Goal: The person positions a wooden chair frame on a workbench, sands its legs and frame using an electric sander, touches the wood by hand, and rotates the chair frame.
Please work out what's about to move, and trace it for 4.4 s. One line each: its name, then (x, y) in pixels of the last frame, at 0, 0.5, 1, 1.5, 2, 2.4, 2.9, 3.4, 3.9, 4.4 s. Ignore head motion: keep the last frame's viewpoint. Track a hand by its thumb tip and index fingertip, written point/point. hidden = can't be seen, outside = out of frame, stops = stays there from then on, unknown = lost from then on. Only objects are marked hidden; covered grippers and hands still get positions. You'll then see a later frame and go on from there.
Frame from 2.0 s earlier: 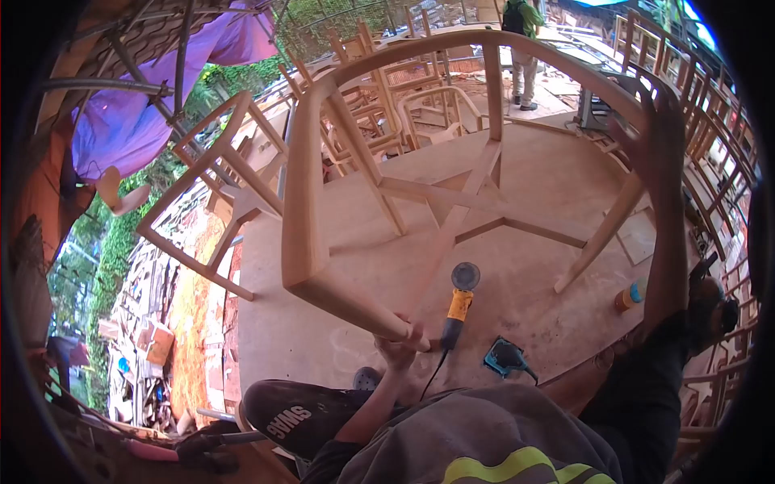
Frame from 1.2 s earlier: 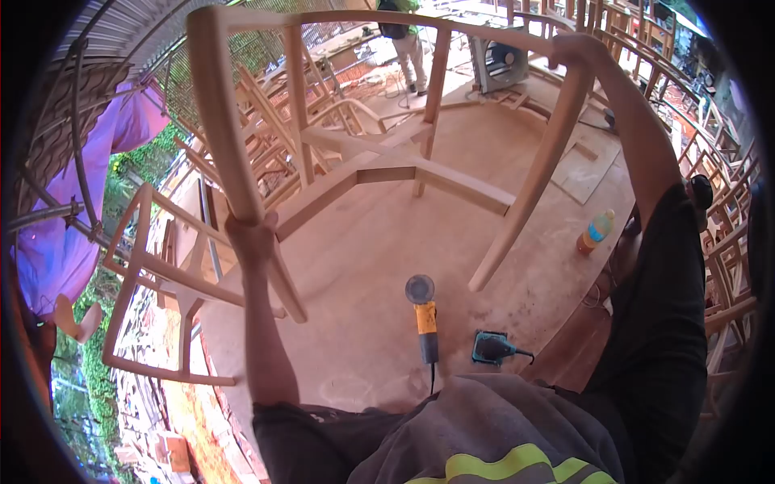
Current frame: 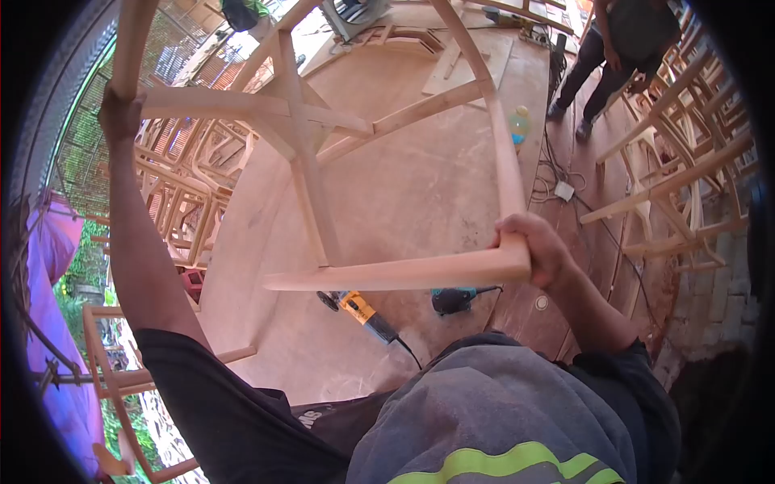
wooden chair frame with cross brace: (291, 115) (247, 202) (234, 224) (283, 288) (328, 268) (328, 387) stops
left hand: (139, 93)/(121, 81) (147, 91)/(148, 65) (164, 134)/(158, 99) (418, 432)/(410, 404) (334, 466)/(314, 455) (330, 453)/(312, 447) outside outside (296, 393)/(291, 382) (317, 405)/(311, 396)
right hand: (500, 226)/(498, 227) (436, 308)/(433, 314) (408, 294)/(407, 307) (404, 233)/(386, 238) (367, 147)/(348, 163) outside/(369, 481) (428, 481)/(403, 473) (453, 483)/(429, 476) (542, 423)/(518, 445) (357, 338)/(367, 302)

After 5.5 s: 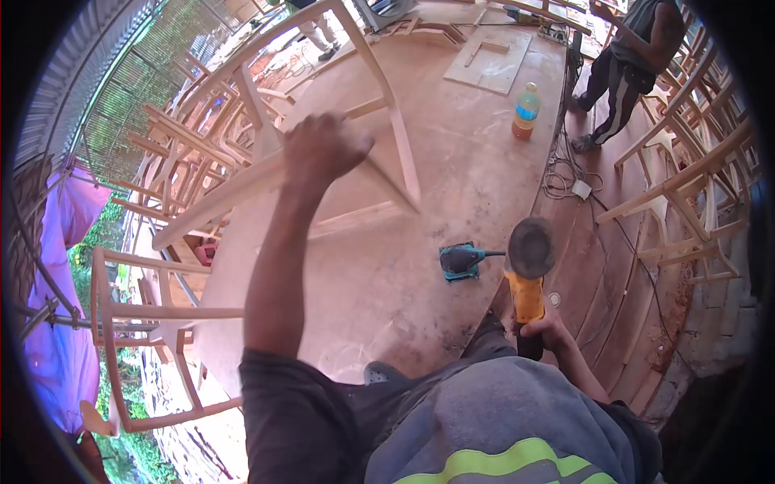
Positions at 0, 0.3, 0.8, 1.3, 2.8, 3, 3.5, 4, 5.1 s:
wooden chair frame with cross brace: (269, 145) (269, 185) (273, 274) (378, 300) stops
yellow angle grinder: (527, 290) (541, 261) (492, 253) (400, 331) (411, 379) (411, 381) (404, 382) (408, 381) (403, 302)
left hand: (364, 136)/(339, 126) (284, 275)/(266, 270) (248, 421)/(241, 403) (421, 356)/(415, 345) (418, 365)/(417, 367) (422, 367)/(419, 370) (414, 368)/(413, 370) (415, 367)/(414, 372) (418, 298)/(406, 295)
right hand: (525, 335)/(515, 310) (547, 303)/(534, 286) (522, 280)/(508, 269) (437, 344)/(419, 338) (458, 240)/(441, 210) (442, 254)/(421, 225) (453, 242)/(423, 224) (452, 253)/(425, 229) (456, 317)/(431, 296)

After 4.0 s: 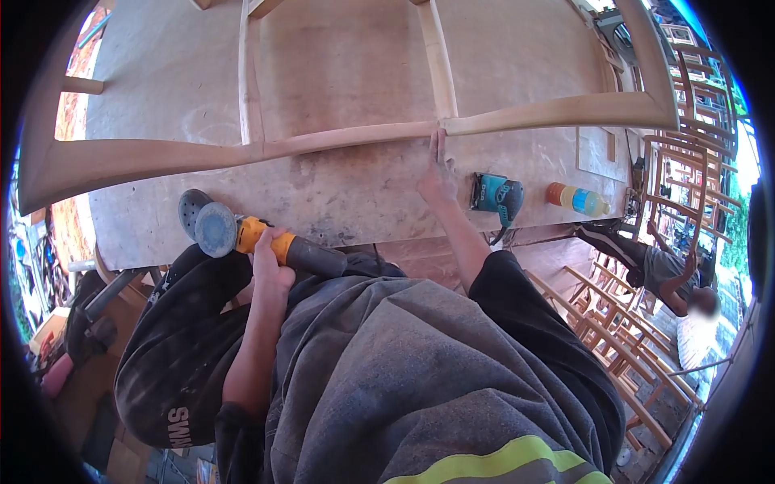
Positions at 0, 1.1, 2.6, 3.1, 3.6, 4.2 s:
yellow angle grinder: (260, 238) (369, 181) (505, 179) (493, 181) stops
teal palm sander: (496, 195) (496, 195) (442, 319) (452, 278) (442, 252) (449, 152)
left hand: (279, 229)/(270, 227) (393, 201)/(377, 175) (498, 196)/(492, 183) (466, 311)/(479, 294) (452, 285)/(465, 264) (429, 153)/(474, 143)
right hand: (427, 180)/(439, 136) (395, 261)/(396, 209) (442, 331)/(473, 320) (441, 306)/(486, 286) (436, 281)/(481, 264) (443, 175)/(462, 157)

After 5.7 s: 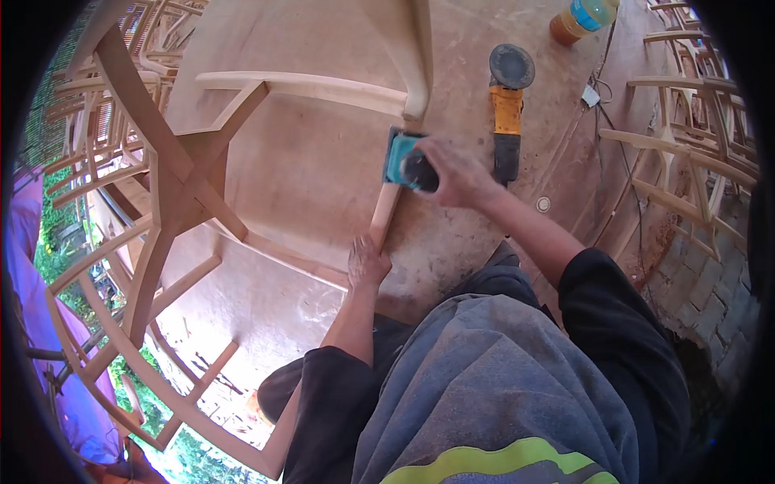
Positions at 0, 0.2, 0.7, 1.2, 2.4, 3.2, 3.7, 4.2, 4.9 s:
teal palm sander: (411, 162) (406, 157) (399, 165) (405, 157) (410, 152) (383, 159) (374, 165) (390, 151) (401, 165)
right hand: (421, 184)/(419, 145) (413, 181)/(411, 141) (413, 186)/(407, 141) (419, 183)/(414, 141) (433, 176)/(418, 140) (395, 175)/(389, 134) (386, 182)/(379, 138) (398, 172)/(391, 134) (413, 183)/(412, 139)

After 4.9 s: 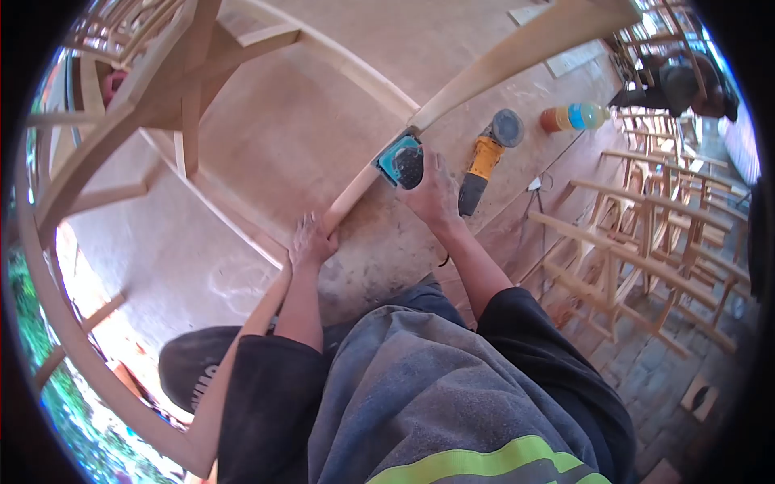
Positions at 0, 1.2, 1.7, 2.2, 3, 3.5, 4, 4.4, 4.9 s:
wooden chair frame with cross brace: (188, 75) (188, 120) (189, 111) (194, 79) (132, 415) (128, 398) (135, 393) (140, 395) (140, 404)
teal palm sander: (402, 161) (403, 155) (401, 161) (394, 154) (296, 241) (319, 224) (341, 214) (369, 186) (344, 225)
left hand: (333, 229)/(318, 218) (331, 230)/(317, 217) (330, 232)/(316, 219) (334, 229)/(316, 219) outside outside/(146, 431) (196, 483)/(153, 437) stops
right hand: (404, 180)/(423, 144) (408, 170)/(427, 128) (403, 176)/(425, 133) (397, 172)/(415, 133) (284, 251)/(291, 203) (305, 229)/(318, 192) (340, 223)/(346, 184) (365, 192)/(379, 154) (348, 237)/(355, 201)

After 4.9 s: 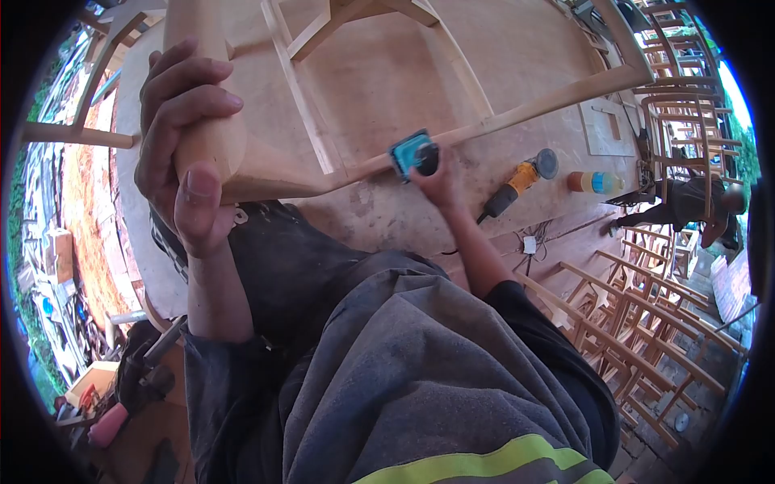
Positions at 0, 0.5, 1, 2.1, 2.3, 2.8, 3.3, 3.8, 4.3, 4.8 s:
wooden chair frame with cross brace: (357, 12) outside outside (298, 4) (294, 14) (291, 18) (301, 25) outside outside (523, 9)
teal palm sander: (415, 157) (436, 153) (466, 139) (369, 153) (371, 151) (380, 153) (408, 148) (402, 154) (449, 132) (456, 144)
left hand: (205, 174)/(227, 88) (201, 177)/(222, 94) (196, 164)/(228, 94) (209, 165)/(227, 92) (210, 170)/(227, 91) (208, 174)/(228, 92) (210, 174)/(228, 93) (244, 164)/(251, 123) (231, 161)/(240, 120) (247, 127)/(235, 104)
right hand: (413, 168)/(435, 143) (435, 166)/(456, 145) (463, 150)/(484, 127) (359, 139)/(382, 126) (360, 139)/(385, 127) (371, 144)/(396, 126) (401, 148)/(424, 126) (400, 167)/(419, 132) (447, 132)/(468, 106) (449, 161)/(466, 133)

